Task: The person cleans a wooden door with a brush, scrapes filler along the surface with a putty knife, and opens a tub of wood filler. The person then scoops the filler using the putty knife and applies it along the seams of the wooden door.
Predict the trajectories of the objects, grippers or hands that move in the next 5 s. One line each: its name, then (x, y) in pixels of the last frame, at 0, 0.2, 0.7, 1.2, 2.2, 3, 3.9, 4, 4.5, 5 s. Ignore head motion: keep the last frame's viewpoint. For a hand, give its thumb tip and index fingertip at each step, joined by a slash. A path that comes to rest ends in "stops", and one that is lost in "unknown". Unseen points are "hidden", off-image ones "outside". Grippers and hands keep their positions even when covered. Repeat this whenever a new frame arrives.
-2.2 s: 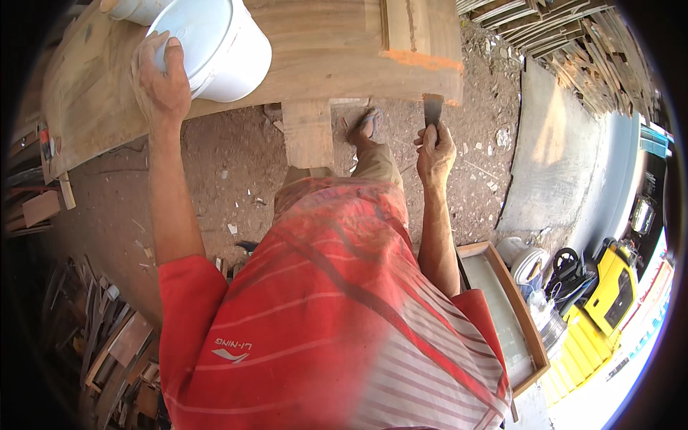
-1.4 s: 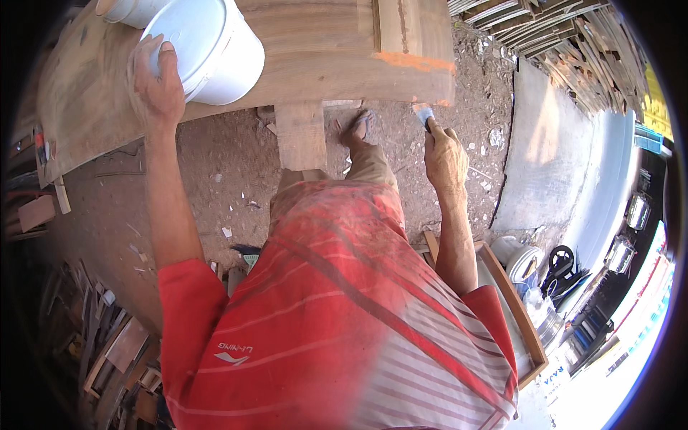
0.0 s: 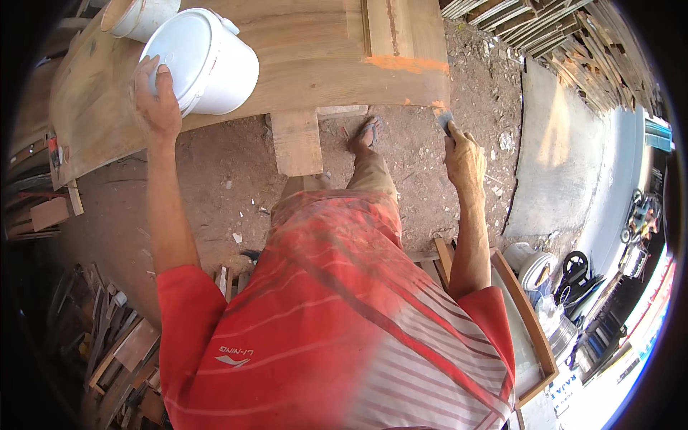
putty knife with black handle: (447, 125) (449, 114) (454, 109) (433, 120) (454, 86) (345, 50) (268, 47) (257, 48) (203, 55) outside
round white plastic tub lid: (178, 61) (178, 61) (178, 61) (178, 61) (178, 61) (164, 49) (138, 53) (135, 54) (139, 50) (176, 54)
left hand: (161, 69)/(157, 57) (159, 70)/(155, 58) (160, 68)/(158, 55) (165, 66)/(160, 54) (210, 84)/(154, 62) (184, 58)/(151, 57) (139, 68)/(139, 59) (138, 69)/(137, 60) (148, 66)/(142, 59) (205, 69)/(168, 53)
right hand: (450, 139)/(451, 126) (451, 127)/(454, 115) (457, 124)/(457, 110) (432, 131)/(437, 114) (457, 97)/(452, 87) (354, 54)/(349, 51) (193, 98)/(197, 93) (192, 100)/(195, 94) (226, 48)/(225, 40) outside

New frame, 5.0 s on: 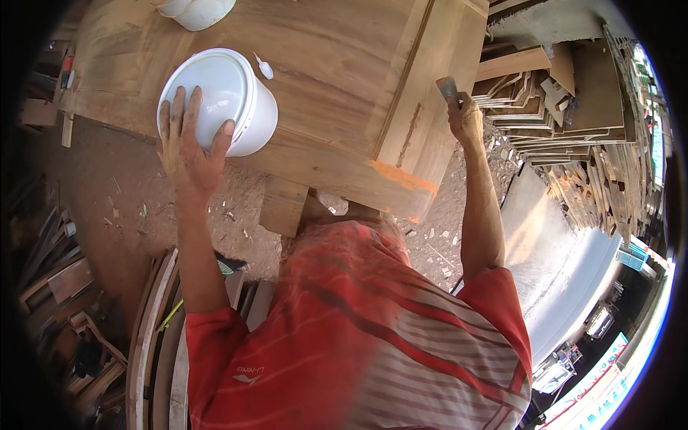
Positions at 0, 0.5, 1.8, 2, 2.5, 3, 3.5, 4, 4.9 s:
putty knife with black handle: (451, 97) (444, 90) (446, 88) (445, 90) (443, 93) (442, 100) (436, 112) (444, 95) (446, 86)
right hand: (450, 100)/(455, 98) (442, 94)/(445, 90) (445, 91)/(451, 89) (443, 93)/(450, 92) (445, 97)/(449, 96) (444, 105)/(448, 105) (439, 116)/(443, 116) (442, 98)/(449, 91) (446, 91)/(450, 90)

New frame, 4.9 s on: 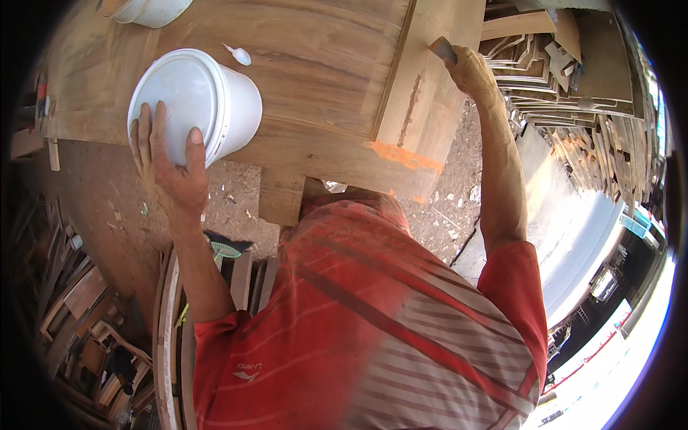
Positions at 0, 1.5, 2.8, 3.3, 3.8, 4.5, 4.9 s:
putty knife with black handle: (447, 54) (408, 105) (463, 84) (188, 116) (193, 108) (200, 95) (233, 88)
round white plastic tub lid: (177, 109) (177, 109) (152, 119) (117, 131) (115, 138) (110, 145) (127, 123)
left hand: (195, 131)/(164, 102) (177, 118)/(157, 100) (183, 148)/(144, 110) (124, 155)/(129, 116) (129, 161)/(133, 111) (130, 162)/(128, 112) (138, 151)/(139, 112)
right hand: (448, 59)/(452, 57) (405, 128)/(406, 108) (465, 97)/(463, 84) (215, 102)/(214, 99) (201, 102)/(203, 101) (212, 97)/(224, 84) (249, 94)/(260, 92)

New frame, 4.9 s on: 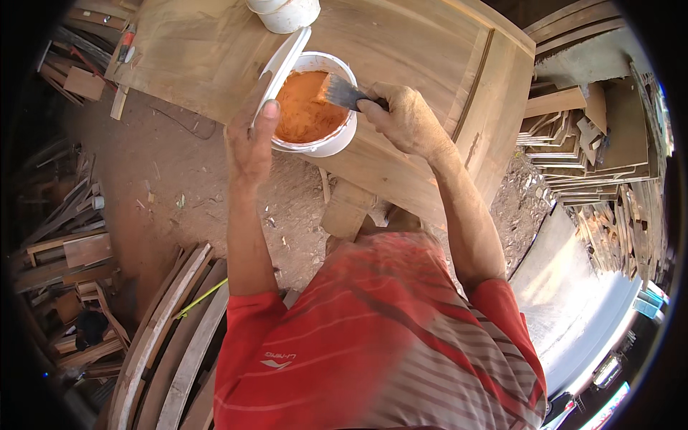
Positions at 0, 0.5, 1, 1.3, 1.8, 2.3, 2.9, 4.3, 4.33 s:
putty knife with black handle: (353, 98) (479, 142) (491, 123) (488, 118) (487, 137) (487, 146) (488, 129) (486, 151) (487, 148)
round white plastic tub lid: (279, 77) (305, 97) (317, 104) stops
left hand: (271, 105)/(268, 84) (299, 108)/(280, 91) (289, 91)/(274, 92) (286, 89)/(267, 92) (282, 91)/(264, 92) (278, 92)/(263, 92) (274, 93)/(260, 92) (281, 91)/(267, 87) (280, 90)/(267, 87)
right hand: (366, 105)/(370, 108) (480, 146)/(474, 144) (498, 136)/(493, 122) (499, 131)/(490, 118) (498, 150)/(487, 132) (496, 154)/(487, 138) (494, 134)/(487, 117) (497, 162)/(485, 146) (498, 160)/(488, 144)

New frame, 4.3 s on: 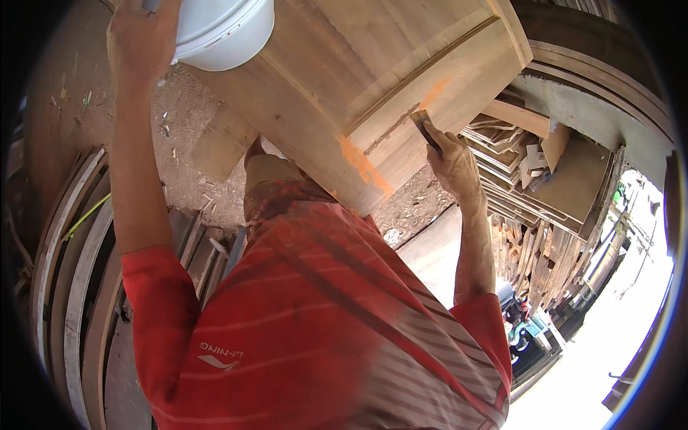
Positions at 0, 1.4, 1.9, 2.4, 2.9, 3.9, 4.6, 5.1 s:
putty knife with black handle: (426, 128) (423, 120) (408, 136) (413, 119) (435, 101) (382, 176) (329, 197) (338, 223)
left hand: outside outside outside outside outside outside (208, 5)/outside (218, 38)/outside
right hand: (433, 147)/(429, 124) (430, 140)/(427, 121) (413, 152)/(411, 129) (416, 138)/(419, 117) (438, 117)/(431, 97) (389, 182)/(373, 188) (314, 203)/(335, 194) (332, 229)/(330, 223)

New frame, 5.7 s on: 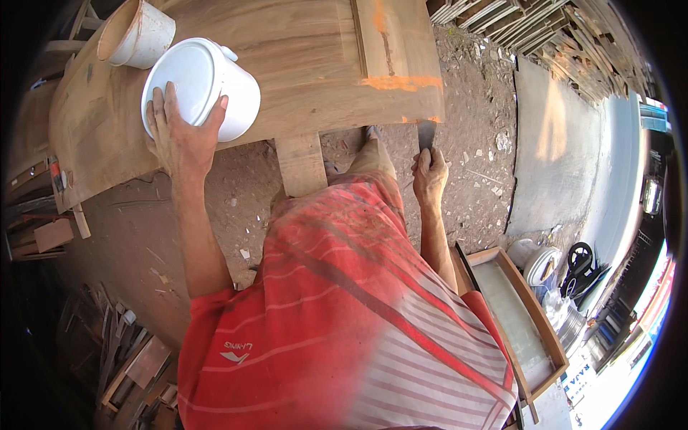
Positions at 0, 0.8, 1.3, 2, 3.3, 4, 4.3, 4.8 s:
putty knife with black handle: (426, 143) (405, 86) (396, 85) (378, 144) (198, 105) (192, 84) (281, 74) (412, 44)
round white plastic tub lid: (179, 89) (179, 89) (180, 91) (146, 86) (114, 109) (125, 96) (139, 85) (182, 90)
right hand: (425, 151)/(419, 157) (411, 100)/(409, 89) (402, 100)/(400, 83) (388, 159)/(380, 142) (201, 94)/(205, 92) (209, 84)/(219, 76) (287, 78)/(295, 86) (420, 51)/(415, 45)

